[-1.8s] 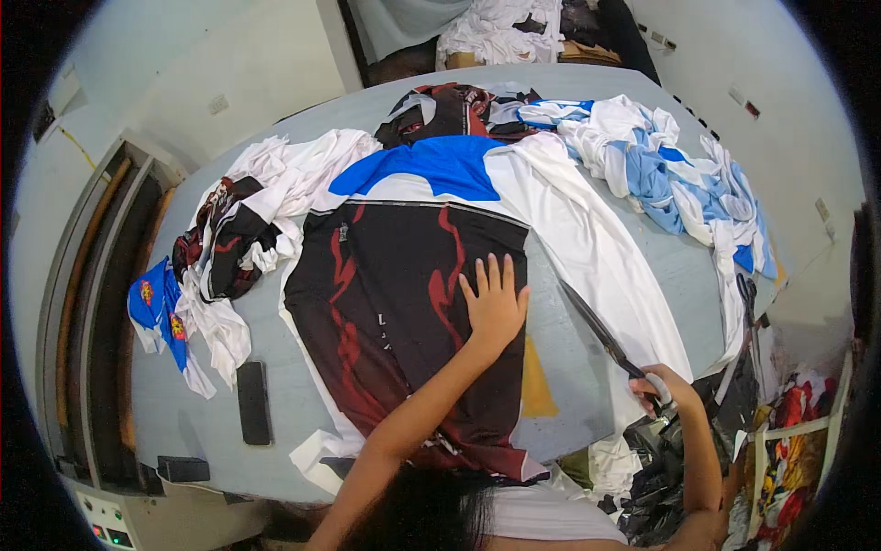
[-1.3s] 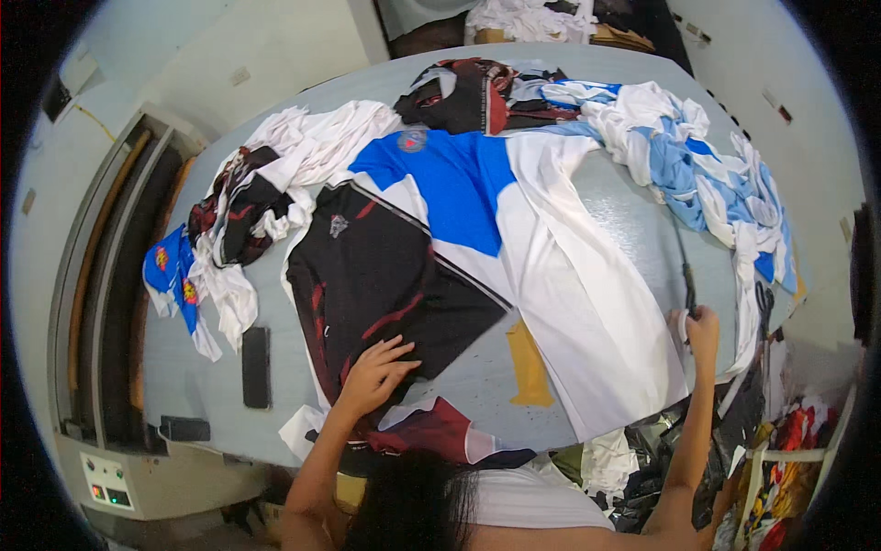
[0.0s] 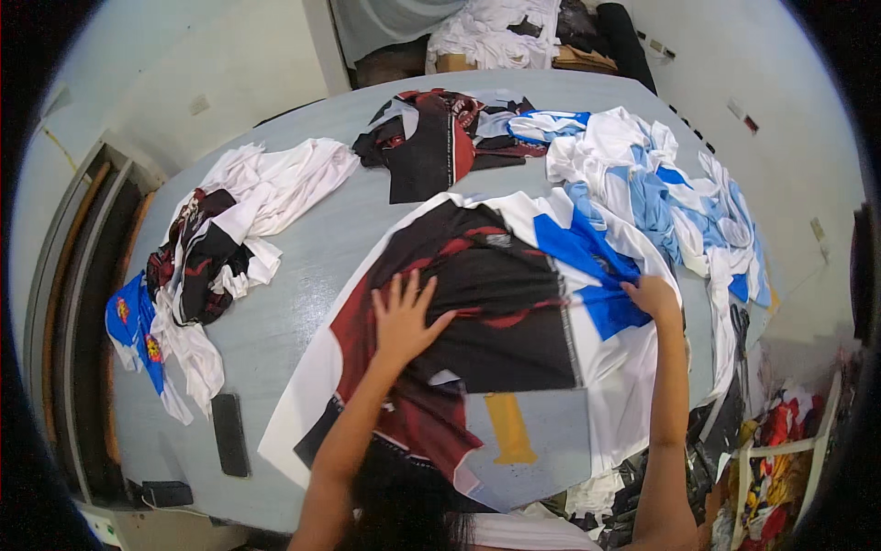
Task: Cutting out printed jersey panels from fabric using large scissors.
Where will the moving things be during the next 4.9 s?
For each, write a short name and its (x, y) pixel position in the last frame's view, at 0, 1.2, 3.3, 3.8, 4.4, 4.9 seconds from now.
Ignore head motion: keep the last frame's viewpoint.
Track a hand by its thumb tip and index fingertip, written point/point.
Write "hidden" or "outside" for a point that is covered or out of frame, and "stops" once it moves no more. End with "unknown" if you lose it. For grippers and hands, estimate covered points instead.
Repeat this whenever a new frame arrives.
large black tailor scissors: hidden (680, 316) (679, 334) (578, 520) (567, 506) (563, 497)
black and red printed jersey panel: (447, 310) (400, 342) (376, 361) (376, 373) stops
blue and white printed jersey fabric: (606, 282) (538, 289) (535, 322) stops
left hand: (450, 319)/(430, 278) (355, 212)/(338, 200) (459, 364)/(448, 333) (472, 461)/(465, 413) (504, 453)/(484, 398) (502, 458)/(476, 397)
right hand: (621, 283)/(636, 283) (584, 316)/(590, 286) (680, 346)/(682, 343) outside/(595, 550) (577, 548)/(590, 538) (575, 538)/(592, 532)

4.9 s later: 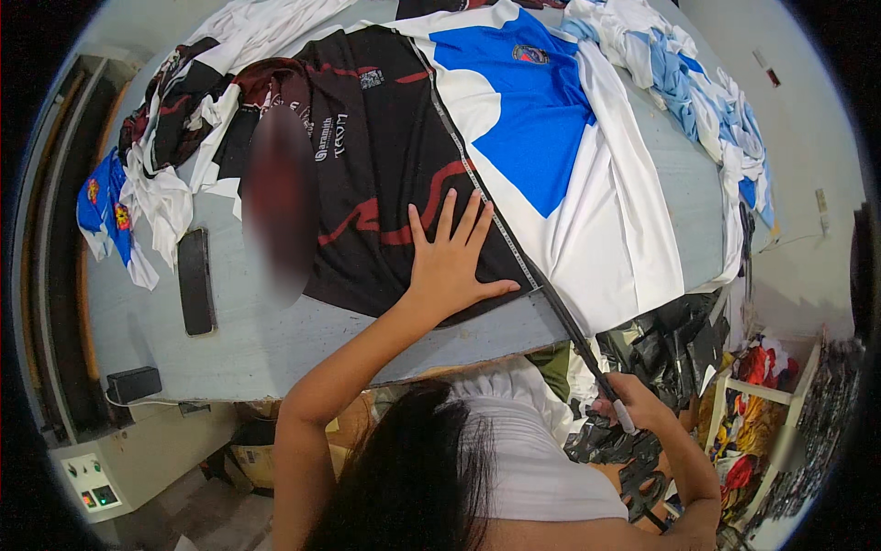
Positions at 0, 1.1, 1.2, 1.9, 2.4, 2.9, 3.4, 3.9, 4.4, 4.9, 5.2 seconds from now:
large black tailor scissors: (582, 346) (560, 326) (560, 326) (552, 305) (544, 312) (539, 301) (534, 295) (574, 340) (574, 353) (569, 372) (559, 376)
right hand: (589, 406)/(604, 403) (565, 387)/(577, 383) (565, 387)/(575, 385) (561, 370)/(582, 369) (549, 367)/(563, 370) (546, 357)/(568, 364) (538, 341)/(565, 354) (588, 410)/(593, 398) (578, 427)/(587, 411) (575, 445)/(585, 430) (569, 447)/(581, 438)

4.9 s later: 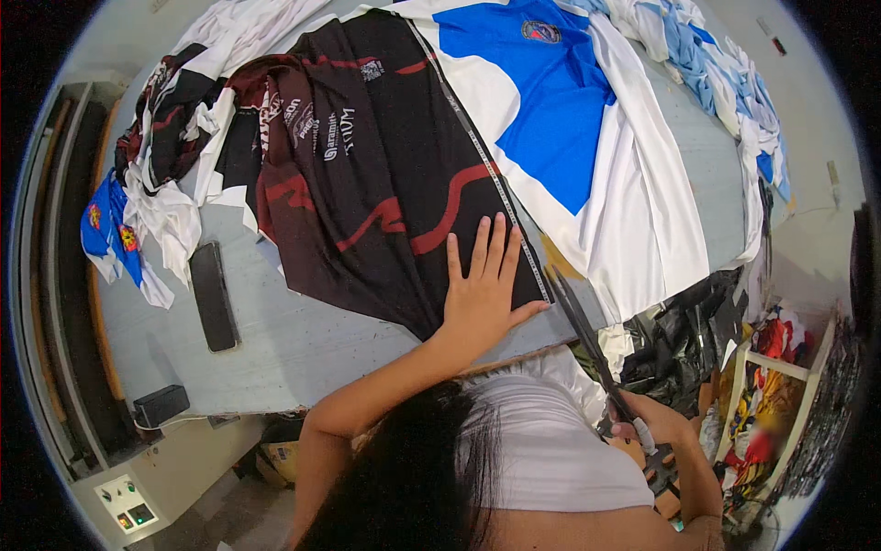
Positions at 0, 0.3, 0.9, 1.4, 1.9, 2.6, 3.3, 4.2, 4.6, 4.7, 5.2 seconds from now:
large black tailor scissors: (600, 361) (590, 365) (579, 366) (576, 366) (573, 363) (573, 307) (553, 265) (545, 247) (536, 226) (536, 228) (524, 207)
black and red printed jersey panel: (374, 186) (374, 186) (374, 186) (374, 186) (374, 186) (374, 186) (373, 177) (364, 169) stops
left hand: (546, 307)/(514, 228) (532, 318)/(525, 278) (518, 313)/(523, 303) (519, 315)/(522, 307) (520, 314)/(523, 307) (495, 201)/(487, 151) (486, 202)/(455, 128) unknown
right hand: (607, 432)/(615, 415) (601, 434)/(611, 423) (577, 424)/(591, 420) (566, 422)/(581, 416) (564, 419)/(586, 415) (575, 355)/(587, 360) (551, 314)/(582, 322) (542, 297)/(559, 249) (527, 262)/(550, 264) (524, 264)/(549, 265) (513, 238)/(545, 248)

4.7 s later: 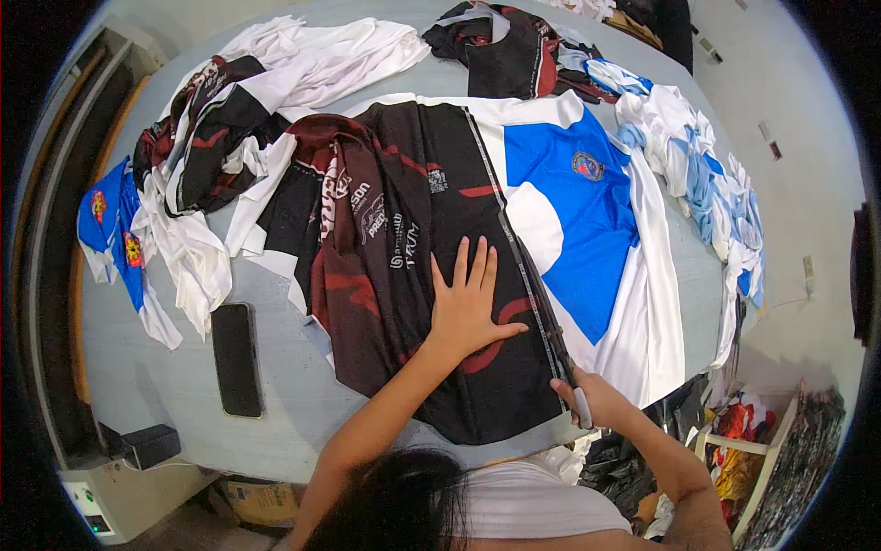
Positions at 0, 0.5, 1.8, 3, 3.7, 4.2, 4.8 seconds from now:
large black tailor scissors: (560, 350) (550, 329) (543, 302) (540, 294) (528, 266) (520, 246) (513, 224)
right hand: (550, 381)/(563, 378) (541, 357)/(560, 363) (534, 331)/(549, 347) (527, 318)/(551, 335) (517, 284)/(538, 303) (508, 265)/(533, 292) (499, 238)/(521, 273)

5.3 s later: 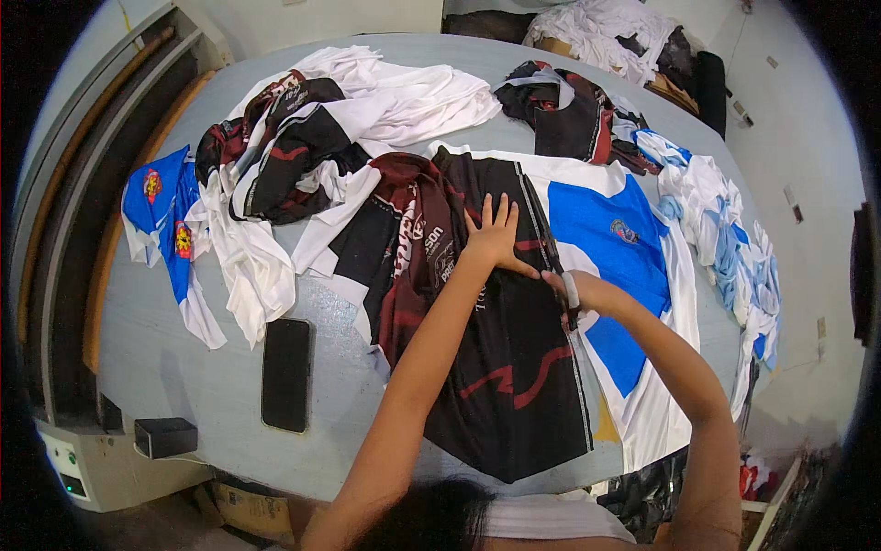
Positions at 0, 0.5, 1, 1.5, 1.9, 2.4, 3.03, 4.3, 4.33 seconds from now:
large black tailor scissors: (553, 262) (549, 249) (545, 226) (566, 274) (637, 365) (706, 347) hidden hidden hidden
black and red printed jersey panel: (482, 317) (482, 317) (482, 317) (482, 317) (482, 317) (483, 331) (508, 322) (551, 396) (542, 379)
blue and white printed jersey fabric: (636, 287) (636, 287) (636, 287) (655, 304) (683, 319) (707, 317) (728, 336) stops
right hand: (542, 270)/(555, 303) (536, 255)/(545, 284) (531, 231)/(542, 261) (555, 288)/(565, 319) (640, 388)/(633, 404) (713, 334)/(704, 334) (694, 353)/(704, 347) (667, 359)/(665, 350) (659, 335)/(656, 327)

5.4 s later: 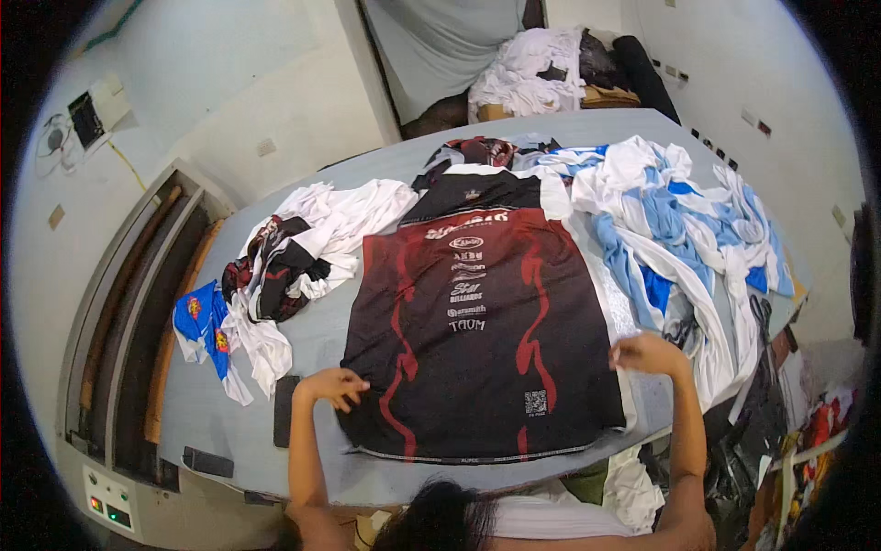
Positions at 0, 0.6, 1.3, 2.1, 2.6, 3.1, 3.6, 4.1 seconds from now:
large black tailor scissors: hidden (683, 329) (680, 326) (668, 444) (644, 493) (638, 474) stops
black and red printed jersey panel: (471, 324) (462, 341) stops
left hand: (367, 377)/(366, 385) (369, 307)/(358, 291) (534, 256)/(524, 238) (603, 419)/(614, 384) (606, 430)/(619, 401) (605, 429)/(600, 385) unknown
right hand: (616, 366)/(615, 356) (604, 395)/(611, 362) (676, 334)/(691, 332) (659, 495)/(667, 491) (650, 538)/(647, 541) (633, 521)/(639, 522) stops

